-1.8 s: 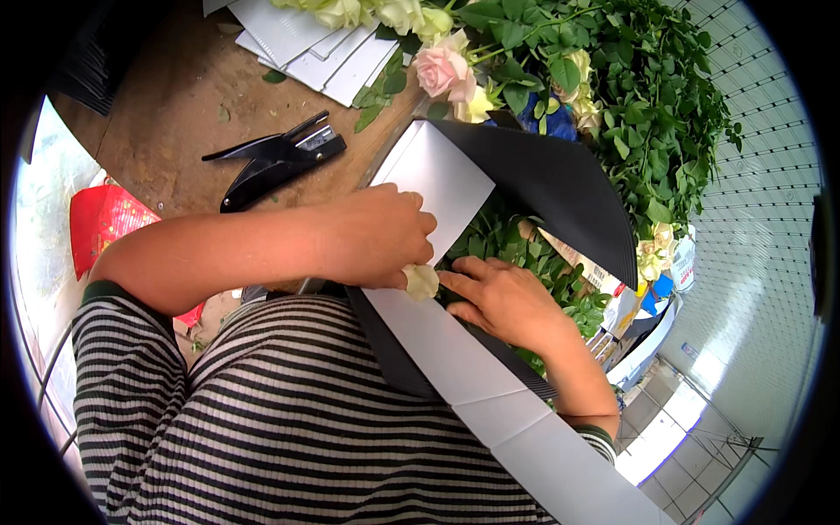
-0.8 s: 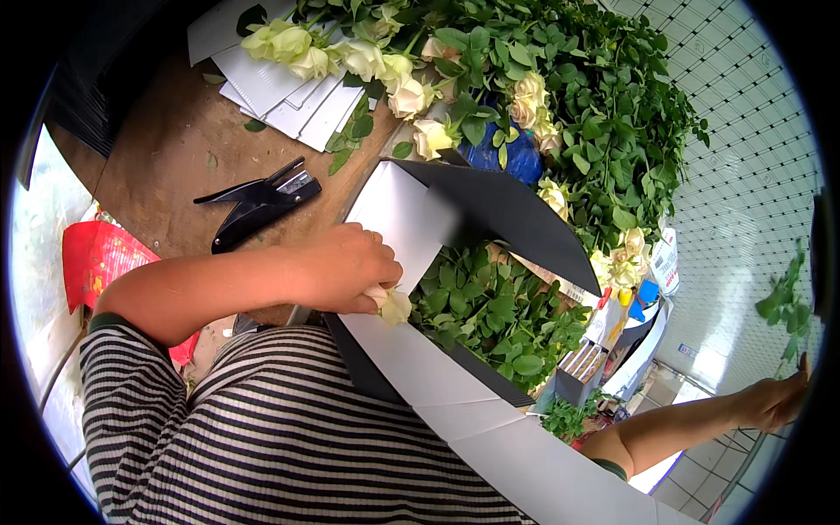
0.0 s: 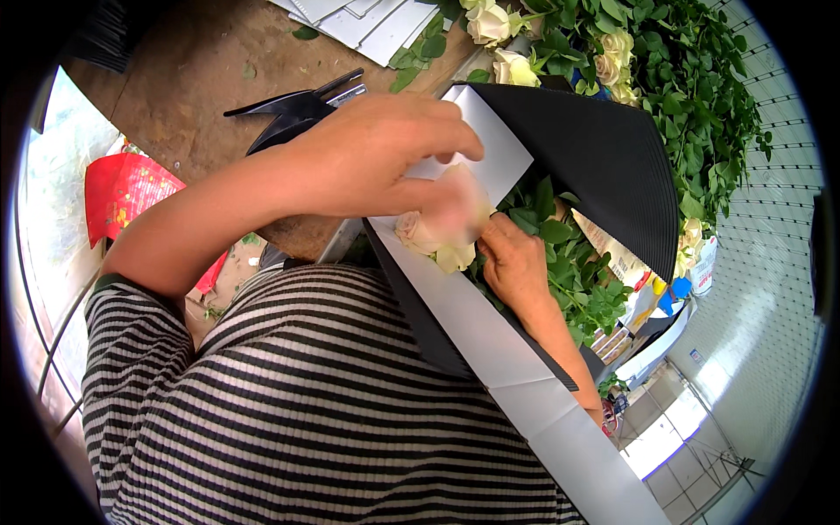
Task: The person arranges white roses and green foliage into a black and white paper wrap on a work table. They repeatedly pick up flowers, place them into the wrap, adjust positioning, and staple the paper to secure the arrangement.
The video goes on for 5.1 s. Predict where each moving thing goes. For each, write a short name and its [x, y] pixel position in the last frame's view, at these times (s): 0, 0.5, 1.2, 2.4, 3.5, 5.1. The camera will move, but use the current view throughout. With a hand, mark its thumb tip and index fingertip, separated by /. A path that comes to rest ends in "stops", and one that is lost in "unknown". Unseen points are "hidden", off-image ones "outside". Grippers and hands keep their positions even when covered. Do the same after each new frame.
cream rose: [430, 241] [449, 251] [446, 252] [449, 248] [460, 256] [455, 250]
pink rose: [453, 206] [461, 208] [453, 218] [450, 214] [457, 226] [457, 220]
pale peach rose: [488, 22] [488, 22] outside hidden [475, 207] [475, 183]
pale peach rose: [514, 68] [514, 68] [590, 68] [512, 68] [512, 68] [627, 304]
left hand: [444, 208]/[465, 169] [427, 255]/[444, 212] [423, 249]/[447, 212] [420, 245]/[449, 207] [447, 242]/[483, 182] [427, 247]/[464, 185]
right hand: [486, 242]/[471, 223] [611, 297]/[607, 237] [616, 64]/[606, 35] unknown

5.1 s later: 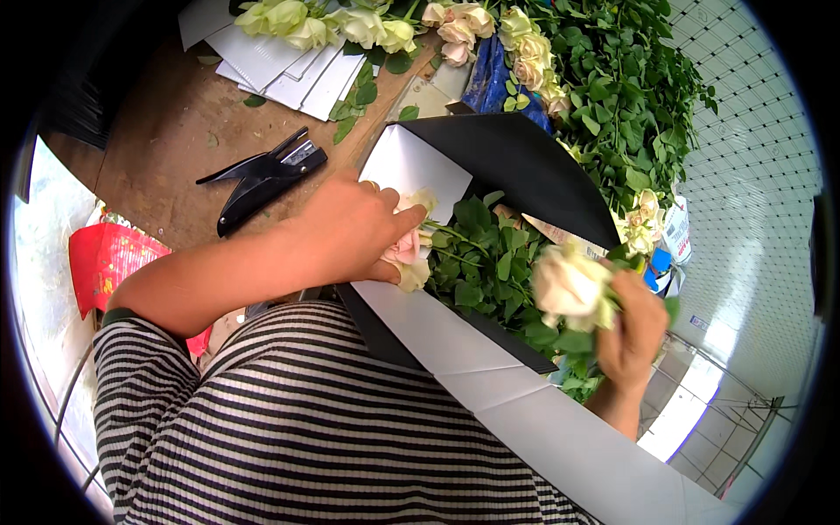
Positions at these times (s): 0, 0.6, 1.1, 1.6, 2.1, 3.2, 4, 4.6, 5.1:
long white cardboard strip: [440, 341] [440, 340] [429, 337] [427, 365] [424, 360] [429, 360] [442, 341] stops
pale peach rose: [417, 210] [401, 206] [402, 214] [402, 221] [401, 218] [402, 219] hidden hidden hidden
pale peach rose: [571, 286] [427, 178] [418, 177] [403, 183] [399, 184] [401, 182] [406, 186] [408, 182] [415, 191]
cream rose: hidden hidden hidden hidden [649, 200] hidden [439, 164] [437, 161] [430, 156]
right hand: [601, 301]/[619, 266] [450, 205]/[450, 190] [432, 225]/[438, 206] [660, 177]/[653, 156] [658, 160]/[653, 137] unknown

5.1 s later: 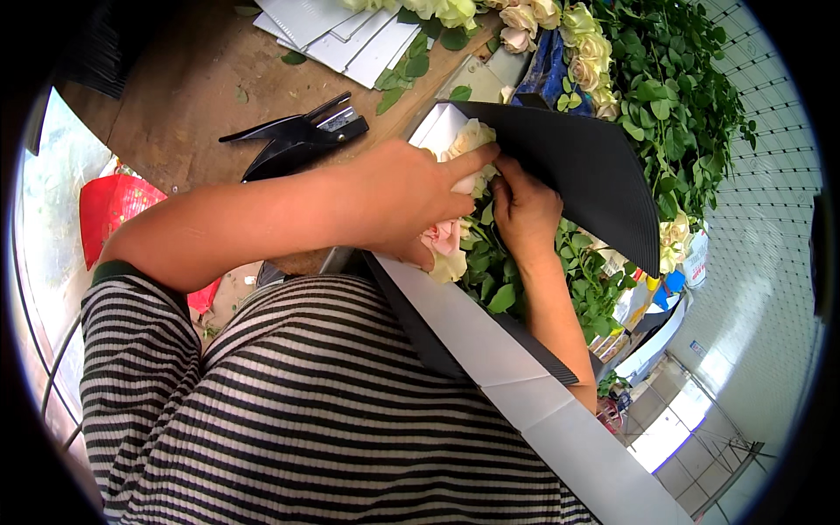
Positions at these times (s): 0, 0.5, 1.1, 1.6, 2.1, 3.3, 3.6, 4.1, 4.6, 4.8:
long white cardboard strip: [466, 335] [536, 386] [607, 220] [623, 104] outside outside outside outside [651, 159] [643, 182]
yellow-green rose: hidden hidden hidden [636, 224] [689, 231] [605, 214] [604, 210] [610, 223] [690, 118] [713, 74]
left hand: [417, 257]/[442, 209] [428, 251]/[450, 205] [470, 267]/[495, 214] [498, 240]/[524, 144] [477, 236]/[501, 133] [472, 251]/[508, 137] [472, 254]/[503, 134] [467, 250]/[501, 134] [480, 258]/[528, 159] [472, 261]/[528, 169]
right hand: [498, 181]/[494, 159] [633, 429]/[641, 426] [574, 217]/[581, 195] [681, 195]/[681, 173] [706, 171]/[712, 150] [648, 156]/[666, 132] [628, 169]/[619, 143] [678, 142]/[680, 131] [620, 160]/[628, 139] [714, 164]/[723, 147]

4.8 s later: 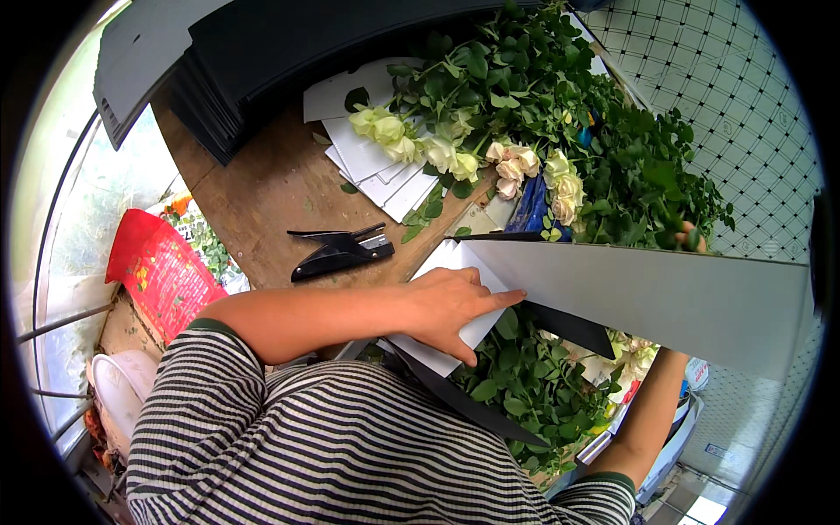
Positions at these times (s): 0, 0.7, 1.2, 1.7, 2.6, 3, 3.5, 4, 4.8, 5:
long white cardboard strip: [604, 289] [606, 240] [624, 276] [562, 140] [585, 220] [607, 267] [550, 206] [537, 165] [560, 224] [594, 276]
yellow-green rose: [663, 184] [739, 189] [408, 131] stops
white rose: hidden hidden hidden [557, 289] hidden [449, 324] [416, 344] [412, 337] [419, 343] [433, 347]
greenish cream rose: hidden hidden hidden hidden hidden hidden hidden [599, 339] [720, 464] [523, 323]
left hand: [465, 357]/[514, 288] [457, 351]/[504, 287] [464, 346]/[512, 276] [470, 322]/[493, 252] [491, 315]/[511, 263] [504, 297]/[499, 281] [409, 353]/[426, 341] [402, 348]/[422, 331] [405, 348]/[424, 335] [418, 354]/[430, 340]
right hand: [676, 262]/[685, 244] [713, 155]/[738, 133] [560, 148]/[548, 105] [579, 270]/[570, 252] unknown

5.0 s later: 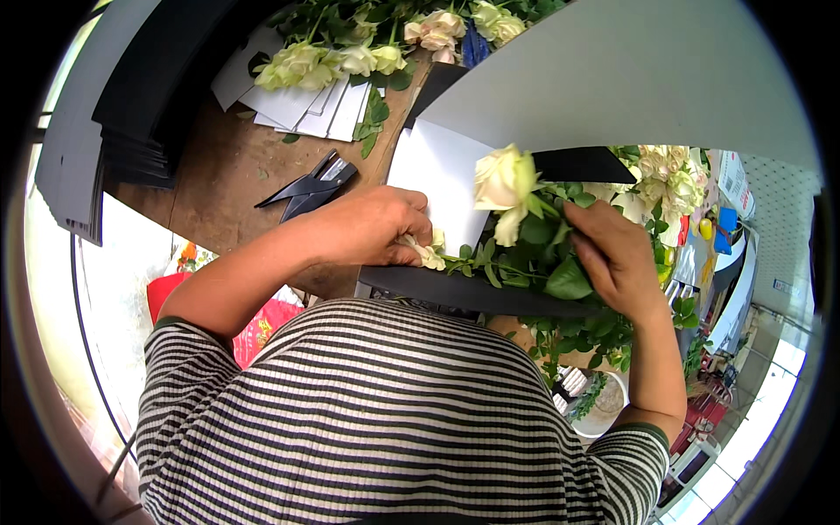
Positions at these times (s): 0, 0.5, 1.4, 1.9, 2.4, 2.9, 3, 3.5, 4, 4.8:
long white cardboard strip: [564, 98] [544, 108] [466, 12] [461, 3] [565, 96] [556, 107] [553, 102] [475, 29] [468, 9] [467, 11]
greenish cream rose: [505, 181] [435, 235] [411, 240] [410, 241] [425, 242] [430, 246] [424, 244] [416, 232] stops
white rose: hidden hidden [621, 168] [749, 159] [786, 292] [447, 203] [443, 201] [431, 200] [425, 201] [424, 198]
white rose: hidden hidden hidden hidden hidden hidden hidden hidden [714, 133] [648, 148]
left hand: [415, 263]/[422, 244] [397, 266]/[419, 251] [400, 263]/[427, 225] [403, 266]/[426, 227] [412, 263]/[437, 221] [407, 268]/[430, 227] [419, 250]/[443, 192] [409, 261]/[435, 196] [404, 266]/[428, 201] [402, 264]/[429, 201]
right hand: [577, 242]/[562, 205] [504, 248]/[474, 227] [608, 110]/[613, 86] [758, 99]/[742, 71] unknown

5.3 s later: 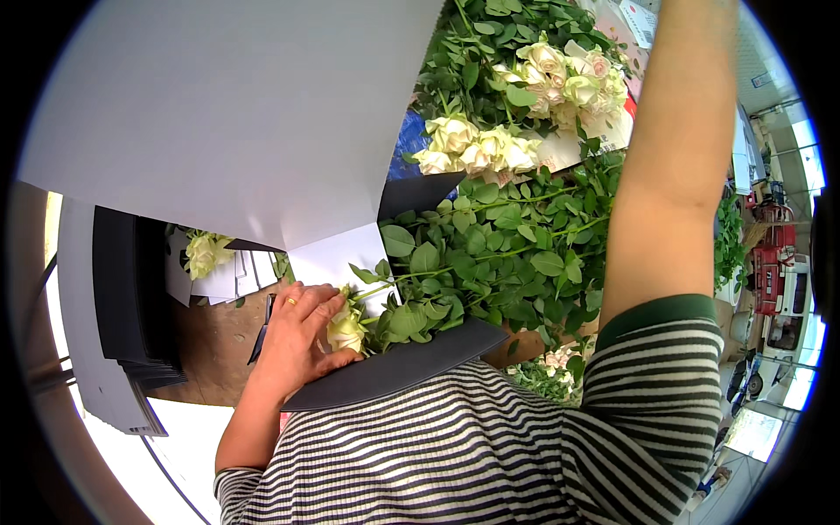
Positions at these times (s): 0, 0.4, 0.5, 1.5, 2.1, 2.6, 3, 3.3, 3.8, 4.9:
long white cardboard strip: [276, 144] [374, 132] [372, 143] [365, 173] [303, 136] [253, 133] [287, 140] [369, 137] [359, 150] [379, 310]
greenish cream rose: [345, 329] [357, 331] [359, 329] [367, 332] [349, 330] [342, 334] [347, 332] [360, 330] [371, 327] [355, 321]
white rose: [341, 301] [348, 298] [350, 297] [349, 299] [345, 298] [338, 300] [341, 295] [351, 294] [360, 291] hidden
white rose: [583, 81] [765, 99] hidden [354, 264] [329, 274] [323, 279] [326, 274] [333, 275] [335, 275] hidden
cream rose: hidden hidden hidden hidden hidden hidden [669, 97] [407, 268] [360, 225] hidden
left hand: [352, 358]/[342, 300] [362, 355]/[349, 295] [364, 353]/[351, 294] [365, 357]/[355, 296] [357, 357]/[344, 299] [351, 360]/[339, 301] [354, 357]/[341, 299] [365, 352]/[348, 294] [374, 349]/[357, 293] [365, 334]/[356, 278]

